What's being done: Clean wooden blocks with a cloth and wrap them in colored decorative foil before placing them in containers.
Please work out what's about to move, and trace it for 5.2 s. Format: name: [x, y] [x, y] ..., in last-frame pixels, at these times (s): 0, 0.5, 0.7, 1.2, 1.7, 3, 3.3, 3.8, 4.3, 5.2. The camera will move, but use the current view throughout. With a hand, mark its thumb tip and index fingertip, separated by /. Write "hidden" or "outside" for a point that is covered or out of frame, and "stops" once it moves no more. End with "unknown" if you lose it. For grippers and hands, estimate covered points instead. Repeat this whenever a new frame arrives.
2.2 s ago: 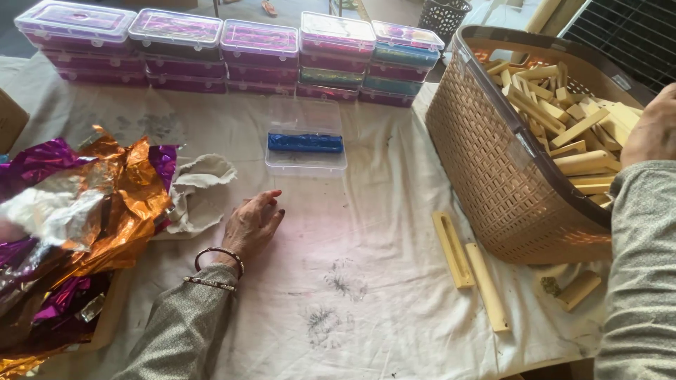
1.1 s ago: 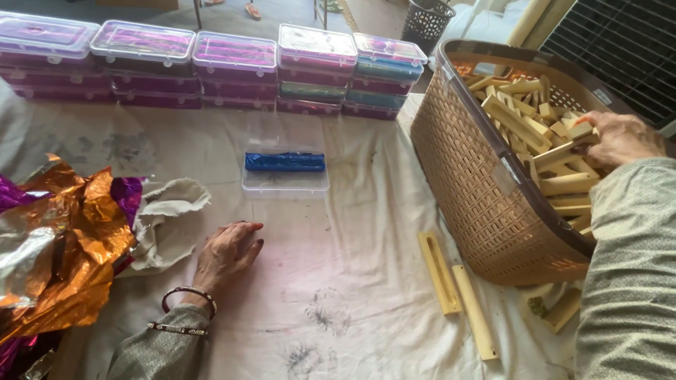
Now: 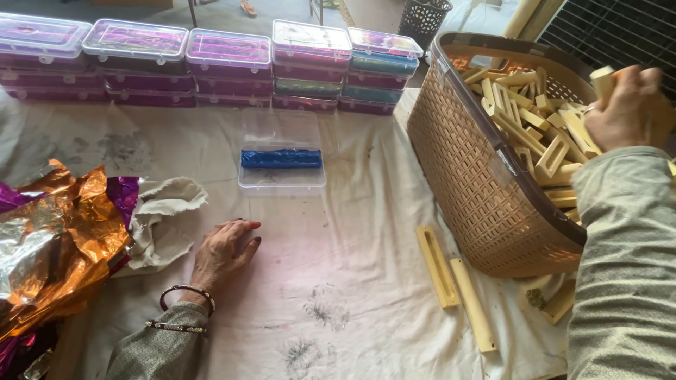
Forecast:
pair of slotted wooden blocks: [605, 87] [560, 155] [574, 112] [529, 120] [516, 92] [274, 226] [265, 228] [261, 225] [264, 225] [284, 226]
white cleaning cloth: [164, 222] [164, 222] [164, 222] [164, 222] [164, 222] [164, 222] [164, 222] [191, 211] [305, 203] [324, 200]
clear plastic container with blue foil-wrapped block: [281, 165] [281, 165] [281, 165] [281, 165] [281, 165] [335, 171] [346, 171] stops
left hand: [257, 241]/[256, 225] [255, 242]/[255, 226] [257, 240]/[256, 225] [254, 239]/[255, 224] [255, 239]/[254, 223] [252, 239]/[250, 221] [207, 216]/[204, 201] [174, 222]/[170, 198] [260, 237]/[246, 203] [266, 242]/[256, 226]
right hand: [604, 103]/[624, 82] [565, 171]/[552, 157] [560, 128]/[565, 127] [524, 136]/[527, 132] [418, 162]/[419, 134] [358, 197]/[352, 189] [297, 212]/[303, 186] [276, 229]/[284, 196] [303, 221]/[300, 194] [320, 209]/[329, 192]

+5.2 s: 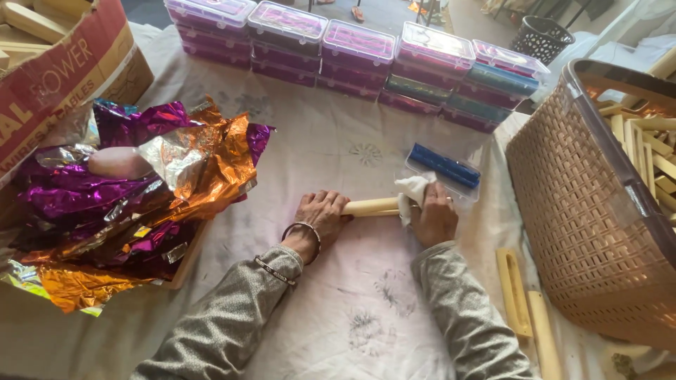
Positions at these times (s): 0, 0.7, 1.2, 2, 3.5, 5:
pair of slotted wooden blocks: [370, 208] [367, 206] [368, 206] [343, 181] [360, 210] [389, 220]
white cleaning cloth: [414, 193] [403, 186] [415, 194] [424, 192] [379, 198] [382, 206]
left hand: [351, 217]/[345, 201] [355, 217]/[350, 201] [353, 223]/[345, 204] [330, 199]/[321, 180] [352, 220]/[346, 200] [373, 222]/[378, 233]
right hand: [406, 202]/[420, 188] [395, 210]/[411, 187] [410, 205]/[420, 190] [423, 198]/[427, 185] [373, 212]/[376, 191] [375, 209]/[386, 201]

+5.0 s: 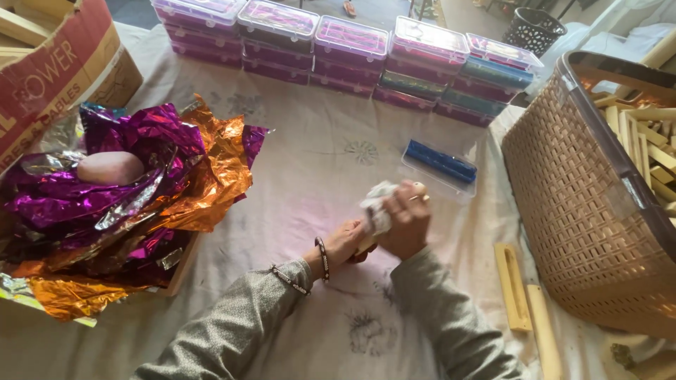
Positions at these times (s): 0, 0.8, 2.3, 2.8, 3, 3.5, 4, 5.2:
pair of slotted wooden blocks: [387, 220] [396, 214] [368, 197] [356, 203] [359, 208] [368, 207] [366, 211] [402, 209]
white cleaning cloth: [379, 206] [425, 178] [376, 208] [374, 215] [381, 208] [420, 191] [393, 197] [353, 233]
left hand: [370, 221]/[376, 232] [386, 249]/[381, 210] [367, 212]/[335, 167] [344, 204]/[342, 174] [350, 215]/[344, 195] [351, 218]/[338, 208] [348, 216]/[341, 207] [374, 259]/[375, 241]
right hand: [372, 209]/[383, 200] [421, 178]/[423, 171] [361, 213]/[381, 186] [361, 225]/[372, 198] [369, 222]/[377, 196] [399, 200]/[416, 185] [384, 202]/[394, 191] [343, 243]/[352, 221]

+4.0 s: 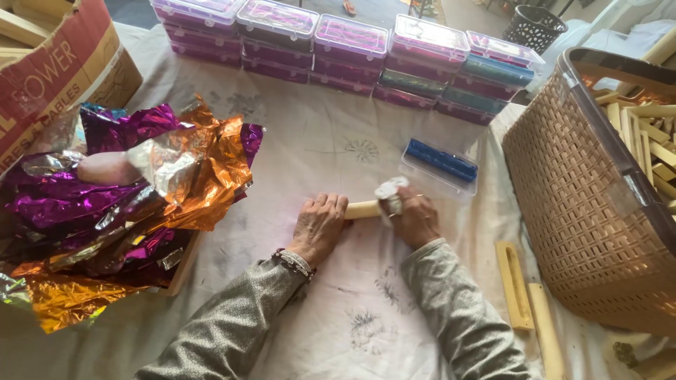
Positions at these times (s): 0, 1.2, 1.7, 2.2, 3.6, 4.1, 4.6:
pair of slotted wooden blocks: [363, 210] [400, 208] [391, 220] [380, 222] [368, 199] [381, 197] [378, 209]
white cleaning cloth: [391, 196] [350, 233] [430, 184] [406, 192] [383, 208] [353, 216] [436, 185]
left hand: [345, 216]/[339, 207] [372, 258]/[373, 240] [382, 251]/[376, 224] [370, 246]/[369, 222] [359, 227]/[349, 213] [351, 228]/[344, 222] [354, 234]/[354, 222]
right hand: [382, 201]/[392, 190] [340, 242]/[349, 221] [429, 182]/[427, 178] [400, 193]/[404, 190] [371, 205]/[377, 193] [345, 223]/[357, 204] [421, 183]/[426, 181]

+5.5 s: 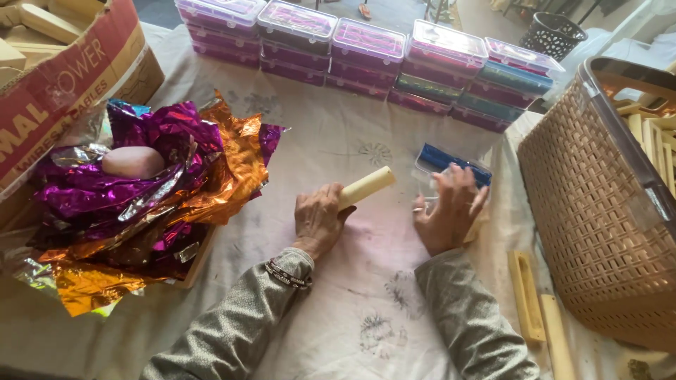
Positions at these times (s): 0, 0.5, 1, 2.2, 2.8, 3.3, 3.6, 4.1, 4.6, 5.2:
pair of slotted wooden blocks: [361, 188] [367, 209] [365, 208] [360, 211] [378, 198] [399, 207] stops
orange foil sheet with silver back: [235, 160] [235, 160] [235, 160] [235, 160] [237, 155] [233, 152] [237, 151] [242, 168] [298, 191] [356, 168]
left hand: [355, 209]/[340, 194] [363, 223]/[355, 197] [358, 215]/[355, 197] [207, 160]/[186, 137] [250, 180]/[242, 176] [255, 182]/[246, 174] [253, 179]/[244, 170] [216, 189]/[213, 170] [214, 177]/[204, 161] [344, 236]/[346, 215]
right hand: [421, 198]/[436, 178] [370, 219]/[376, 198] [376, 218]/[373, 198] [375, 222]/[374, 201] [379, 211]/[394, 190] [303, 174]/[302, 177] [260, 167]/[262, 184] [268, 192]/[274, 196] [375, 185]/[369, 195] [385, 216]/[383, 226]

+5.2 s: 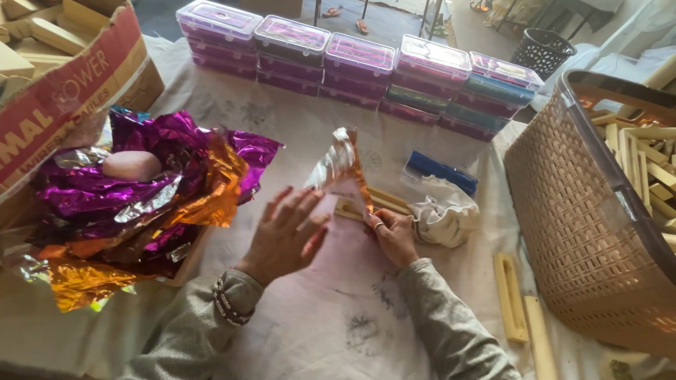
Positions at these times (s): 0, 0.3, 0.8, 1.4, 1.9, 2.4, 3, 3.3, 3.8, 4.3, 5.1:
pair of slotted wooden blocks: [378, 207] [378, 207] [378, 207] [378, 207] [378, 207] [378, 207] [365, 201] [376, 201] [377, 200] [377, 199] [372, 202]
orange foil sheet with silver back: [341, 169] [351, 167] [356, 178] [340, 179] [344, 179] [354, 185] [332, 160] [337, 159] [325, 149] [327, 155] [357, 202]
left hand: [325, 231]/[326, 209] [349, 228]/[376, 196] [342, 205]/[341, 199] [343, 210]/[345, 203] [347, 209]/[352, 212] [361, 235]/[355, 230] [320, 190]/[331, 168] [333, 196]/[349, 176] [311, 182]/[279, 161] [315, 194]/[308, 182] [330, 220]/[316, 210]
right hand: [370, 215]/[368, 226] [370, 217]/[369, 224] [373, 214]/[374, 213] [366, 218]/[372, 196] [329, 264]/[334, 248] [330, 273]/[329, 265] [368, 215]/[388, 183] [379, 214]/[391, 194] [381, 213]/[392, 196] [381, 212]/[394, 195] [385, 220]/[388, 201]

